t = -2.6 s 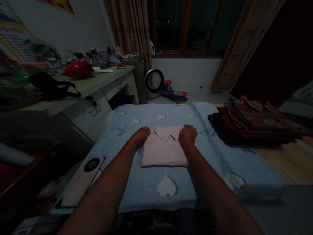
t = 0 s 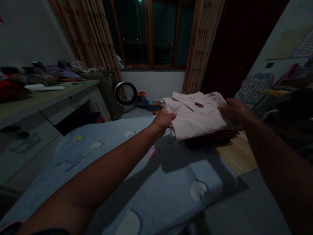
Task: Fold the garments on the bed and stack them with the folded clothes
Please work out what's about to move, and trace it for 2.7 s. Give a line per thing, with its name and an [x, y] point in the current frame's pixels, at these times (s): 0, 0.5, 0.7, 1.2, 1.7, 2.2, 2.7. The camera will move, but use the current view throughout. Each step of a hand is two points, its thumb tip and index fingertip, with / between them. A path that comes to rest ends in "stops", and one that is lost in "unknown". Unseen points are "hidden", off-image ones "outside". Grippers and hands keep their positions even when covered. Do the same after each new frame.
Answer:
folded pink collared shirt: [198, 116] [216, 112] [209, 118] [213, 117] stops
right hand: [219, 108]/[221, 108] [234, 105]/[236, 105] [219, 112]/[224, 111] [202, 113]/[205, 110] [200, 115]/[204, 112] [149, 151]/[148, 146] [137, 161]/[137, 157]

